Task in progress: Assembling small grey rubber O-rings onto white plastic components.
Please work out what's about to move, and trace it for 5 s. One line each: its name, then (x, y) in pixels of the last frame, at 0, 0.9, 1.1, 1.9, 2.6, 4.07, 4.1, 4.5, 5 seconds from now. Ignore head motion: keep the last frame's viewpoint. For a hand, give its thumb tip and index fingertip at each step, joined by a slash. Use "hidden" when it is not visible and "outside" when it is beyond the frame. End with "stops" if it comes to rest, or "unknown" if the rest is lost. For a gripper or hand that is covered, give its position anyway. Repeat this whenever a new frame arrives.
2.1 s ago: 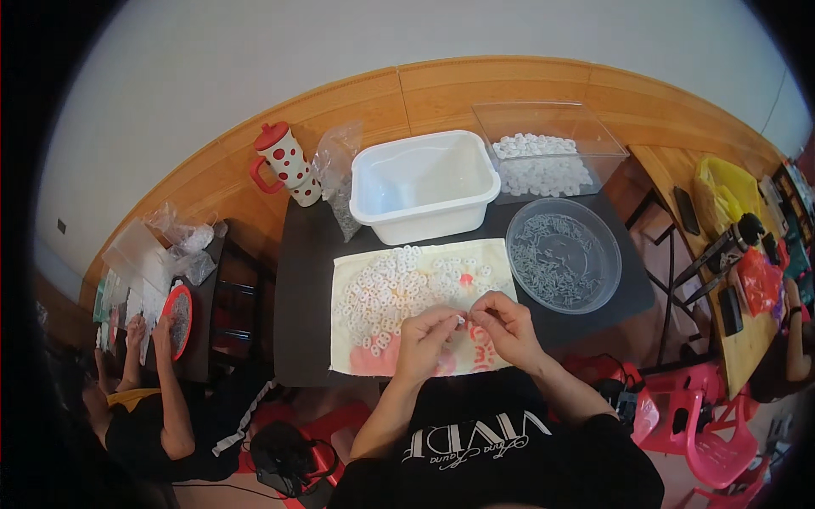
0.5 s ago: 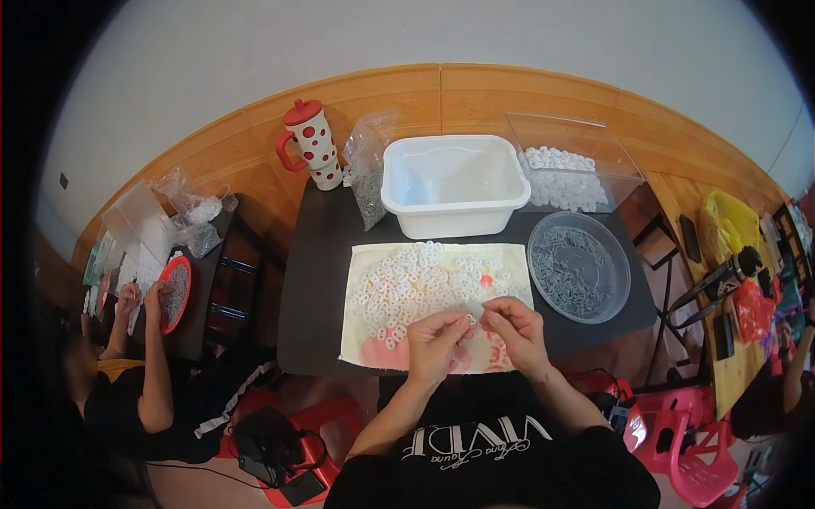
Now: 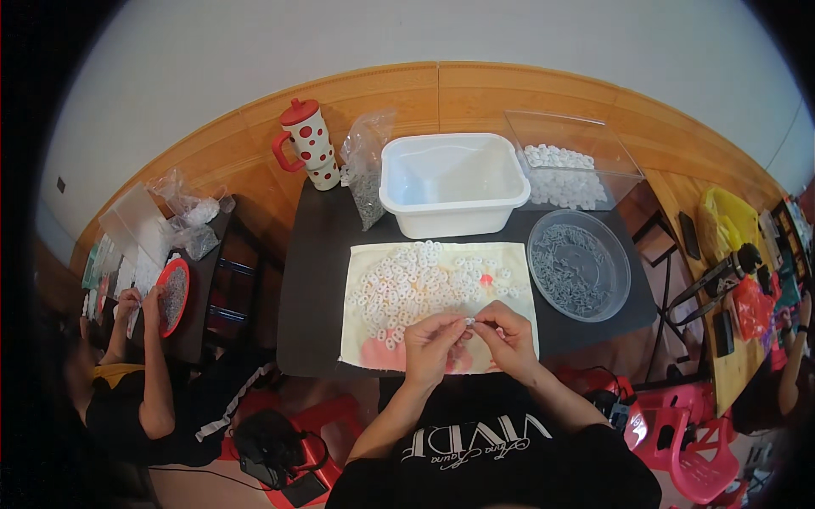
small white plastic ring component: (469, 322) (457, 321) (452, 320) (456, 326) (461, 328) (468, 334) stops
small white plastic cap: hidden hidden hidden hidden (489, 309) (472, 319) (472, 319) (473, 318) (484, 314)
right hand: (475, 327)/(475, 324) (480, 304)/(481, 303) (487, 315)/(486, 310) (496, 297)/(491, 290) (491, 308)/(490, 305) (482, 315)/(475, 312) (482, 315)/(475, 312) (482, 321)/(472, 311) (490, 312)/(479, 305)

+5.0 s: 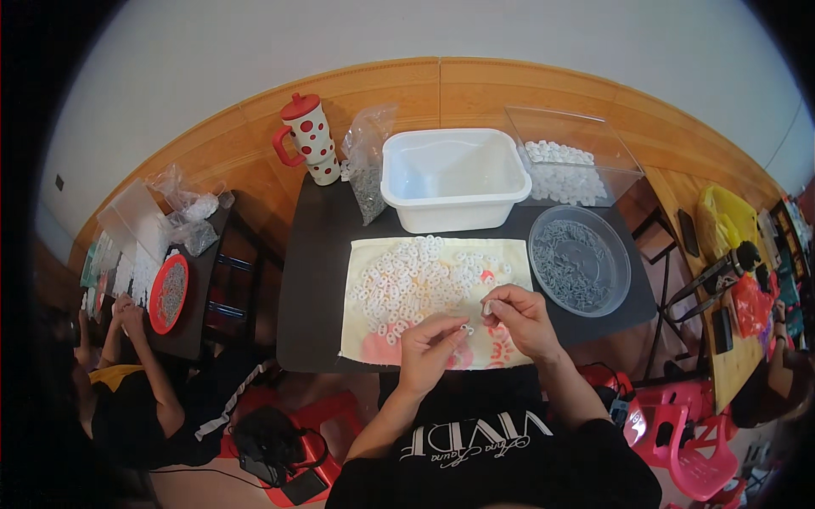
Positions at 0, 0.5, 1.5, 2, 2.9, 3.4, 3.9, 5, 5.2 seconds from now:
left hand: (463, 333)/(468, 319) (463, 334)/(466, 316) (459, 338)/(464, 326) (451, 328)/(454, 320) (460, 327)/(461, 309) (455, 324)/(459, 311) (453, 332)/(458, 327) (450, 340)/(455, 330) (451, 333)/(455, 319)
right hand: (492, 306)/(481, 299) (484, 316)/(477, 306) (498, 299)/(495, 298) (490, 313)/(487, 310) (475, 317)/(471, 310) (476, 324)/(468, 317) (473, 339)/(463, 331) (471, 344)/(466, 337) (503, 302)/(495, 291)

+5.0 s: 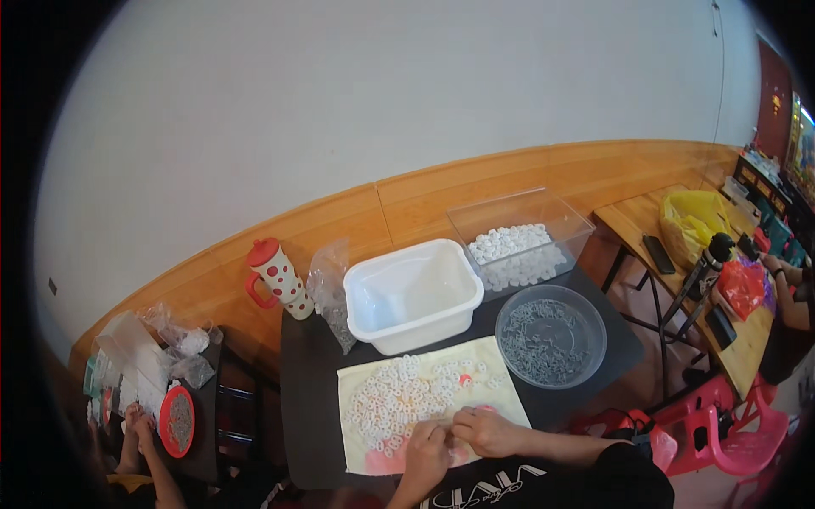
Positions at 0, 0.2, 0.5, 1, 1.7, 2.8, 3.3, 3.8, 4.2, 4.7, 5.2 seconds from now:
left hand: (446, 440)/(448, 431) (444, 434)/(444, 422) (447, 433)/(444, 421) (448, 432)/(445, 420) (446, 431)/(444, 420) (459, 423)/(460, 417) (458, 424)/(460, 411) (455, 425)/(454, 412) stops
right hand: (466, 440)/(459, 435) (483, 399)/(473, 393) (519, 235)/(518, 233) (467, 382)/(457, 376) (481, 386)/(474, 382) (581, 350)/(576, 347) (570, 341)/(568, 339) (465, 418)/(461, 415) stops

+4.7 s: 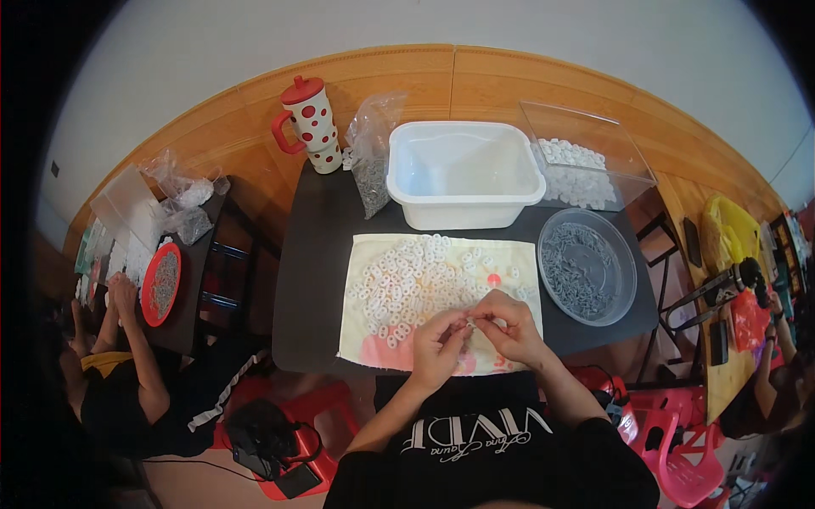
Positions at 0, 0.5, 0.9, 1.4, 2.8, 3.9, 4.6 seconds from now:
right hand: (478, 322)/(474, 316) (479, 323)/(478, 317) (502, 323)/(500, 316) (499, 330)/(494, 325) (498, 305)/(491, 296) (476, 315)/(477, 311) (481, 309)/(484, 307)

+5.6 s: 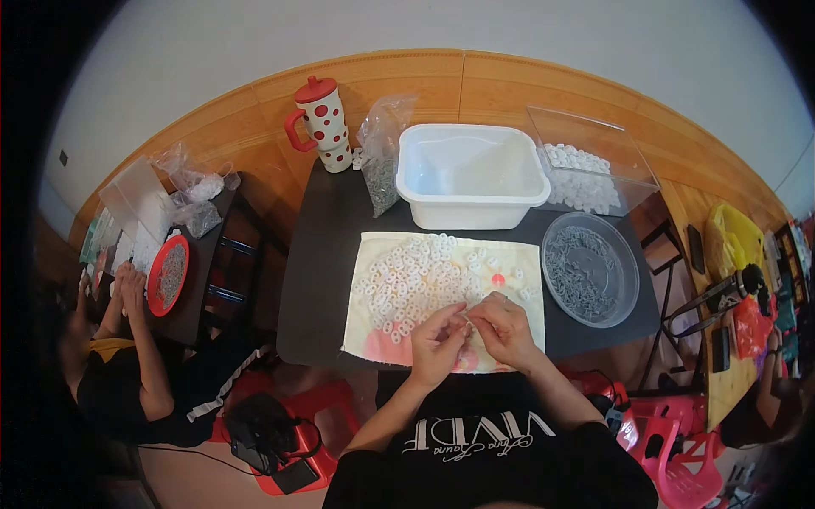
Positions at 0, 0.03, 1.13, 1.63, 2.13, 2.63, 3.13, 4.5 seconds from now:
small white plastic cap: hidden hidden (494, 298) (485, 304) (490, 303) (480, 311) (479, 313) hidden
right hand: (476, 319)/(474, 316) (476, 319)/(473, 316) (494, 303)/(493, 299) (492, 304)/(484, 296) (498, 303)/(489, 294) (486, 313)/(479, 303) (485, 315)/(479, 307) (482, 329)/(474, 317)

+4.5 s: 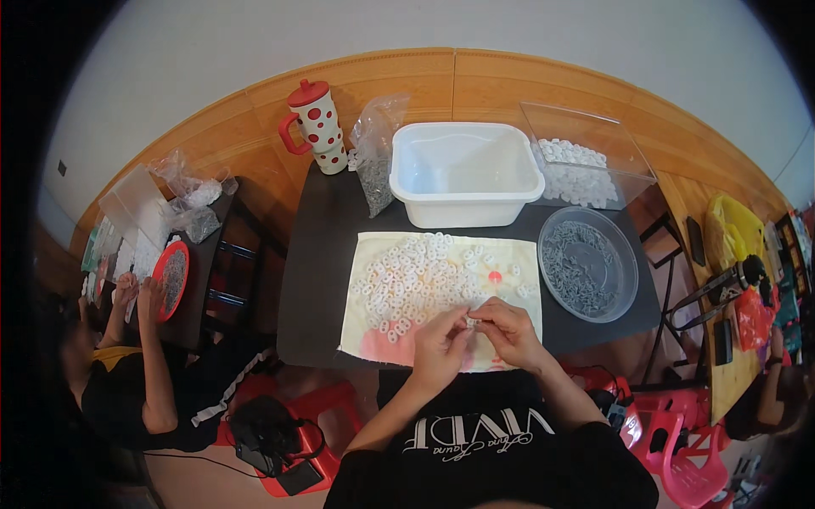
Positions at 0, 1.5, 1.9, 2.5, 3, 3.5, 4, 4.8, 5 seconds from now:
left hand: (466, 328)/(464, 306) (464, 331)/(474, 306) (466, 333)/(470, 320) (459, 339)/(467, 333) (462, 344)/(466, 338) (467, 338)/(472, 323) (474, 328)/(477, 312) (471, 331)/(469, 317) (471, 333)/(470, 320)
right hand: (480, 326)/(471, 314) (484, 327)/(481, 325) (486, 329)/(480, 328) (485, 344)/(478, 339) (487, 348)/(478, 341) (482, 334)/(478, 330) (486, 323)/(483, 317) (543, 227)/(539, 222) (506, 276)/(502, 272)

